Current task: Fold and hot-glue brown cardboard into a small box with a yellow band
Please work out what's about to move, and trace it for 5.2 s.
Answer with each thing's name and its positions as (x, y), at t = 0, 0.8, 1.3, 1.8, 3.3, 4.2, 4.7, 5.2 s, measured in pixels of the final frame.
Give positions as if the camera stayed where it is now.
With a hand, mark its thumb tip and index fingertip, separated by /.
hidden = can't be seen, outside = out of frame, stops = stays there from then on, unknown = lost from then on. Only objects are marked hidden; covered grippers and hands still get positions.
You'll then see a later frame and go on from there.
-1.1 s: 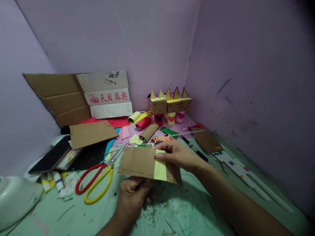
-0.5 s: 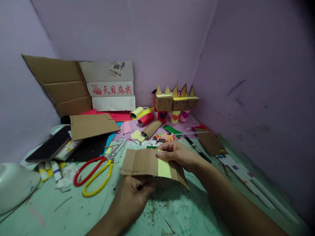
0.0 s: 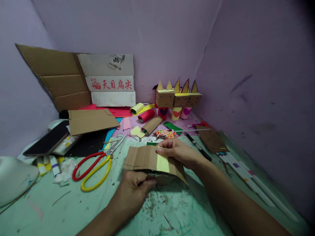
left hand: (153, 181)/(146, 197) (152, 179)/(144, 196) (151, 178)/(145, 198) (151, 177)/(146, 198) (150, 177)/(147, 200) (150, 177)/(147, 198) (151, 180)/(144, 188) (152, 176)/(151, 163)
right hand: (154, 153)/(158, 154) (153, 153)/(156, 155) (152, 156)/(157, 157) (153, 155)/(157, 156) (153, 156)/(155, 158) (153, 156)/(156, 159) (153, 155)/(156, 158) (152, 157)/(154, 159)

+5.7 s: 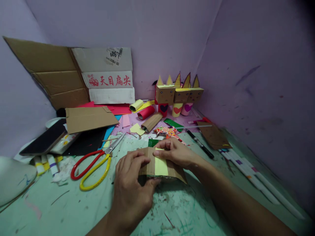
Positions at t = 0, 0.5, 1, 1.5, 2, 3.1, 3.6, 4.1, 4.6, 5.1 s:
brown cardboard with yellow band: (155, 163) (155, 163) (161, 167) (160, 166) (161, 166) (155, 157) (155, 160) (156, 162) stops
left hand: (151, 173)/(150, 162) (149, 174)/(150, 163) (159, 176)/(161, 165) (161, 176)/(169, 177) (162, 175)/(165, 172) (156, 172)/(148, 161) (160, 176)/(157, 184) (158, 175)/(159, 187) (159, 176)/(161, 190) (158, 177)/(157, 191)
right hand: (151, 155)/(153, 156) (151, 157)/(154, 156) (149, 156)/(152, 157) (149, 156)/(150, 157) (151, 157)/(152, 158) (153, 148)/(160, 150) (154, 151)/(158, 154) (156, 153)/(158, 155) (156, 154)/(159, 156) (156, 156)/(158, 158)

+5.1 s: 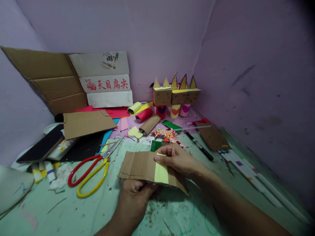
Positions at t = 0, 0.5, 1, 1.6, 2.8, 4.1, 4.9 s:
left hand: (155, 182)/(155, 196) (157, 182)/(157, 195) (157, 180)/(157, 194) (156, 181)/(155, 196) (156, 182)/(157, 197) (155, 181)/(156, 188) (153, 184)/(156, 179)
right hand: (153, 160)/(155, 162) (153, 159)/(155, 162) (153, 160)/(155, 161) (154, 159)/(155, 161) (154, 161)/(155, 162) (160, 158)/(160, 153) (168, 141)/(162, 142)

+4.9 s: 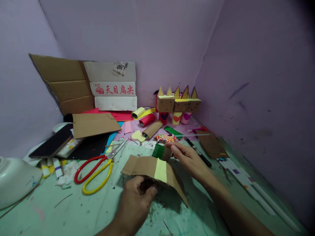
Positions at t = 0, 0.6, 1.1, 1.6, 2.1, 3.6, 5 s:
left hand: (155, 185)/(158, 181) (153, 183)/(157, 183) (150, 183)/(154, 187) (150, 187)/(154, 190) (155, 183)/(158, 183) (146, 175)/(153, 173) (159, 164)/(154, 163)
right hand: (171, 146)/(164, 147) (163, 175)/(160, 157) (159, 178)/(158, 165) (161, 204)/(155, 158) (161, 203)/(155, 152) (162, 185)/(164, 173) (172, 172)/(172, 166)

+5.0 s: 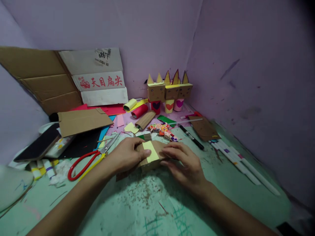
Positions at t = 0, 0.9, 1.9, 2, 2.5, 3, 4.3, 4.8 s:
brown cardboard with yellow band: (149, 154) (140, 147) (142, 146) (142, 146) (143, 150) (143, 150) (143, 154) (150, 160)
left hand: (151, 153)/(147, 153) (142, 144)/(136, 140) (149, 146)/(144, 136) (149, 146)/(143, 137) (149, 147)/(142, 141) (150, 147)/(143, 141) (152, 148)/(146, 144) (145, 150)/(146, 139)
right hand: (164, 159)/(162, 153) (148, 157)/(152, 163) (150, 154)/(152, 157) (150, 154)/(152, 158) (152, 155)/(152, 158) (151, 155)/(152, 159) (151, 162)/(149, 161) (167, 164)/(161, 158)

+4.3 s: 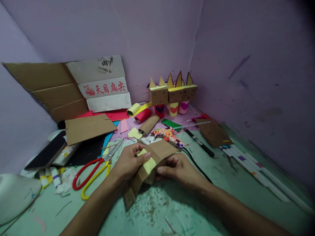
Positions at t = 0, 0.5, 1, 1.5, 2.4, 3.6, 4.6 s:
brown cardboard with yellow band: (147, 163) (154, 169) (155, 176) (148, 173) (144, 172) (147, 164) (151, 158)
left hand: (156, 157)/(150, 151) (149, 159)/(149, 146) (147, 164)/(152, 151) (139, 162)/(145, 147) (139, 146)/(133, 160) (147, 160)/(147, 151) (154, 173)/(148, 143)
right hand: (155, 172)/(154, 170) (174, 173)/(166, 167) (170, 185)/(172, 189) (158, 178)/(155, 160) (159, 179)/(158, 179) (162, 155)/(162, 157) (157, 172)/(158, 134)

